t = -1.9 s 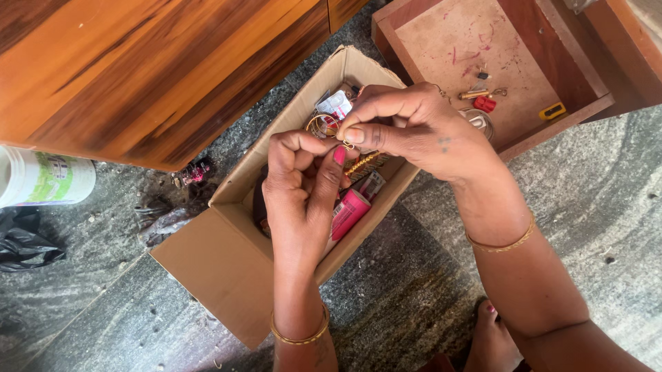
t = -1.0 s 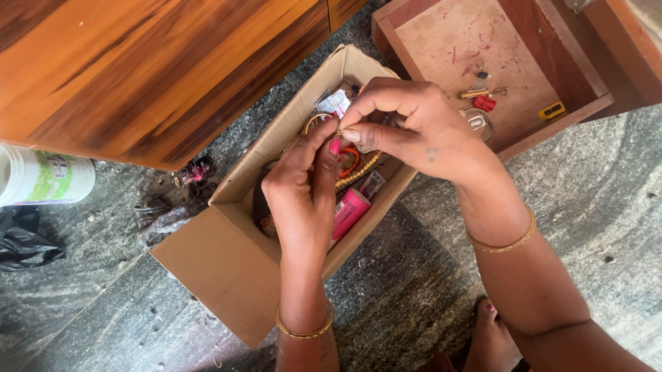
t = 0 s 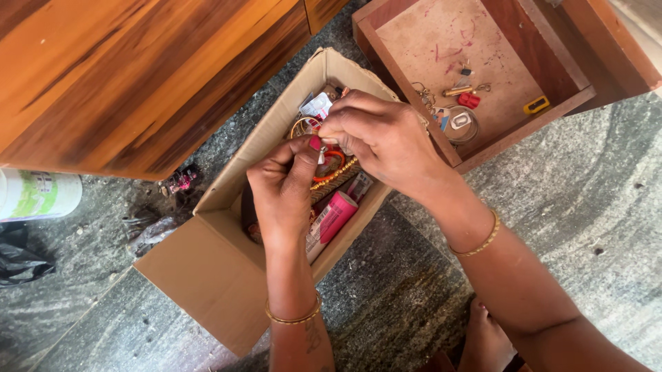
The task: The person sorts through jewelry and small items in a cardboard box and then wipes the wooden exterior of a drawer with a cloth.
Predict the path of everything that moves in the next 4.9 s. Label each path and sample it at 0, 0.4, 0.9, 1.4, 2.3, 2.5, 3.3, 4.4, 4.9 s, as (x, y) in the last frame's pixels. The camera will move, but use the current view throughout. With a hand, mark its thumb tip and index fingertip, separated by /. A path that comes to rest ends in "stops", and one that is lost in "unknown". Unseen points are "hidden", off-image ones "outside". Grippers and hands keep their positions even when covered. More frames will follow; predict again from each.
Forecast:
tangle of gold jewelry: (424, 97) (424, 97) (424, 97) (401, 107) (349, 130) (339, 121) (322, 150) (318, 144) hidden
thin gold bangle: hidden hidden hidden hidden hidden hidden (324, 119) (351, 97) (397, 96)
left hand: (314, 144)/(321, 142) (348, 149)/(346, 127) (423, 164)/(425, 139) (412, 157)/(412, 132) (317, 120)/(339, 102) (339, 134)/(339, 116) (309, 132)/(324, 125) (313, 143)/(312, 133) (286, 163)/(286, 142)
right hand: (339, 134)/(328, 128) (377, 116)/(374, 109) (427, 108)/(426, 87) (419, 112)/(420, 112) (358, 108)/(349, 103) (357, 111)/(342, 104) (334, 130)/(332, 120) (383, 66)/(358, 59) (383, 64)/(369, 61)

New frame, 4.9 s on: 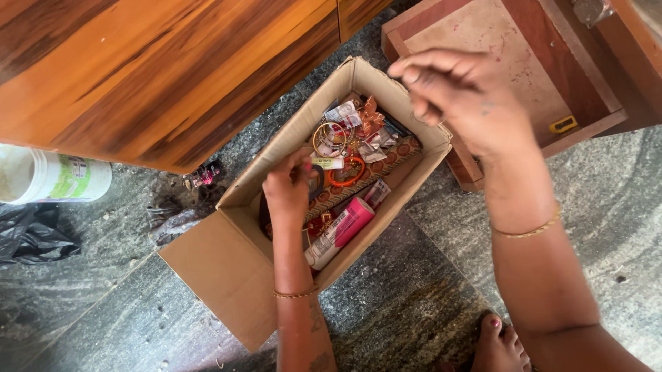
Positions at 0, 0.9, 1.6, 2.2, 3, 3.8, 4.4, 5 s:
small red plastic clip: (502, 119) (502, 119) hidden hidden hidden (462, 131) (462, 131) (456, 137)
small gold tube: (489, 107) (489, 107) (489, 107) (489, 107) (478, 106) (448, 110) (448, 112) (442, 118)
blue passport photo: (471, 143) (471, 143) (471, 143) (471, 143) (471, 143) (471, 143) (471, 143) (498, 113)
bunch of silver bangles: (495, 140) (495, 140) (495, 140) (495, 140) (495, 140) (488, 154) (484, 163) (505, 121)
left hand: (305, 166)/(307, 146) (508, 142)/(523, 102) (494, 132)/(511, 96) (456, 90)/(468, 102) (464, 94)/(470, 113) (465, 99)/(464, 109) (465, 100)/(465, 110) (460, 107)/(460, 113)
right hand: (410, 74)/(396, 71) (513, 109)/(519, 96) (477, 116)/(484, 103) (490, 94)/(493, 83) (474, 115)/(483, 104) (464, 151)/(478, 128) (472, 168)/(479, 143) (499, 118)/(497, 114)

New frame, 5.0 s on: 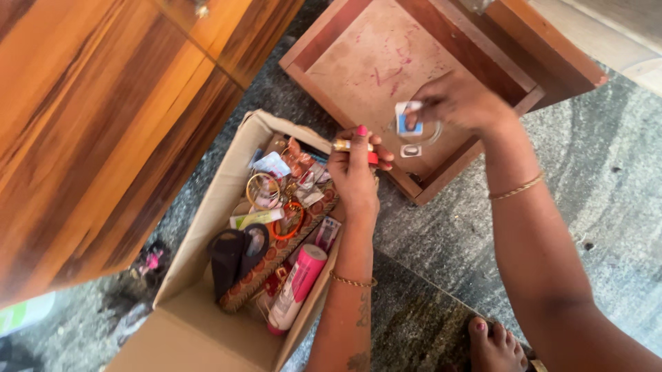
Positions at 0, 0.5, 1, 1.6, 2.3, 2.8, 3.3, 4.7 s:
small red plastic clip: (372, 158) (310, 196) (287, 216) (261, 237) (263, 248) (262, 247) (258, 242) (262, 234)
small gold tube: (349, 146) (284, 183) (208, 227) (260, 196) (269, 222) hidden hidden hidden
blue passport photo: (409, 119) (292, 158) (209, 249) (191, 281) (194, 278) (188, 291) (194, 290) (204, 284)
bunch of silver bangles: (419, 125) (324, 137) (277, 194) (267, 212) (267, 214) (264, 222) (264, 225) (268, 225)
left hand: (362, 130)/(367, 133) (289, 179)/(301, 167) (213, 222)/(231, 221) (248, 222)/(259, 197) (252, 220)/(256, 200) (250, 212)/(250, 212) (243, 215)/(242, 211) (240, 217)/(239, 201)
right hand: (414, 120)/(412, 114) (339, 104)/(330, 95) (287, 144)/(284, 135) (279, 154)/(282, 151) (277, 159)/(282, 154) (272, 165)/(278, 159) (271, 171)/(273, 165) (273, 174)/(271, 170)

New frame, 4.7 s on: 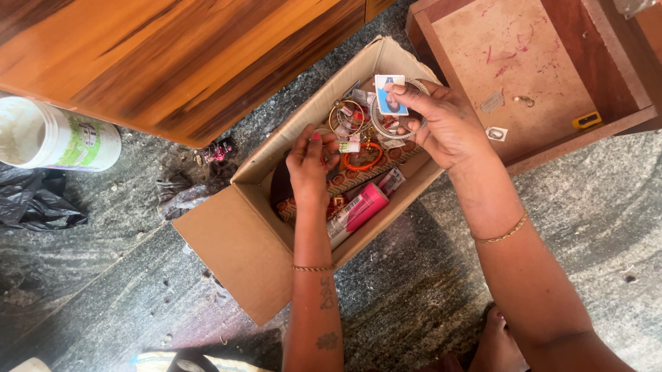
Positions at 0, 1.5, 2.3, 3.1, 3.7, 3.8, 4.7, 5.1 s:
blue passport photo: (391, 95) (347, 129) hidden (334, 140) hidden hidden (326, 142) (326, 142)
bunch of silver bangles: (400, 110) (394, 114) (371, 107) (363, 109) (378, 92) (354, 149) (359, 146) (359, 146)
small white photo: (496, 133) (496, 133) (496, 133) (496, 133) (496, 133) (496, 133) (496, 133) (508, 127)
left hand: (316, 137)/(316, 126) (336, 136)/(334, 125) (375, 141)/(369, 133) (354, 131)/(348, 119) (338, 136)/(337, 137) (337, 138)/(335, 136) (446, 149)/(448, 136) (510, 155)/(538, 113)
right hand: (399, 87)/(390, 89) (410, 73)/(395, 94) (380, 113)/(361, 116) (373, 133)/(368, 137) (379, 116)/(369, 115) (375, 125)/(367, 122) (511, 113)/(520, 98) (488, 156)/(491, 149)

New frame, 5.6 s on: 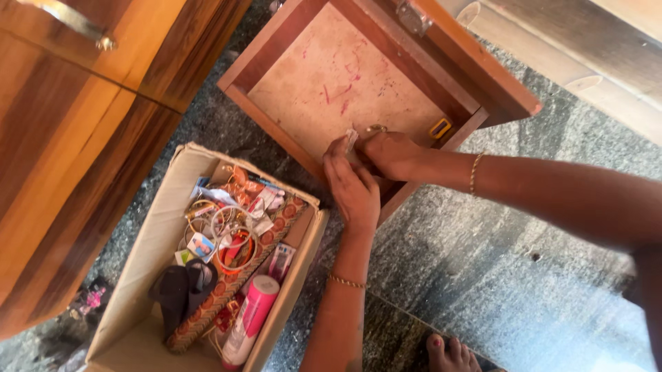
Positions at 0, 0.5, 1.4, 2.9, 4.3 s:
small white photo: (369, 139) (381, 123) hidden (355, 165) hidden
yellow pencil sharpener: (440, 128) (440, 128) hidden (351, 156) (335, 163)
left hand: (352, 166)/(344, 137) (354, 169)/(344, 139) (344, 156)/(338, 147) (373, 157)/(338, 143) (351, 159)/(335, 153)
right hand: (371, 164)/(368, 154) (371, 136)/(380, 118) (434, 127)/(432, 119) (351, 150)/(352, 149) (354, 144)/(347, 137)

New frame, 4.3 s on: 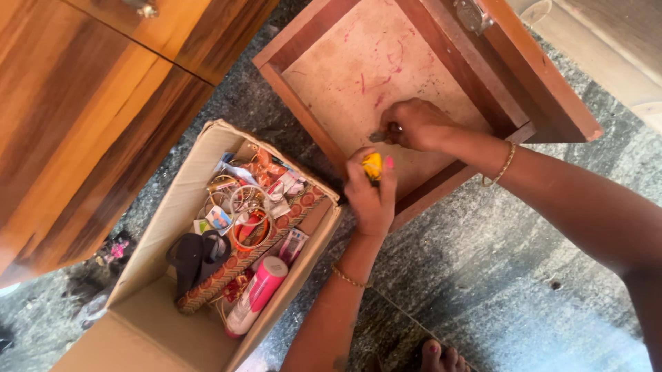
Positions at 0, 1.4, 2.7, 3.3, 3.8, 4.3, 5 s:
open cardboard box: (222, 248) (222, 248) (222, 248) (248, 238) (238, 244) outside outside
yellow pencil sharpener: (371, 165) (218, 209) hidden (205, 218) stops
small clear wrapper: (379, 135) (229, 179) (257, 215) (257, 215) (257, 215) (257, 215) hidden
dark grey cloth: hidden (65, 358) (65, 358) (65, 358) (81, 341) outside (469, 131)
left hand: (389, 162)/(372, 152) (210, 220)/(220, 206) (213, 238)/(199, 223) (22, 357)/(0, 362) (55, 369)/(64, 368) outside (151, 319)/(139, 295)
right hand: (393, 142)/(387, 133) (230, 194)/(241, 192) (260, 191)/(255, 182) (307, 133)/(317, 120) (285, 139)/(302, 128) (144, 302)/(143, 258) (464, 332)/(470, 320)

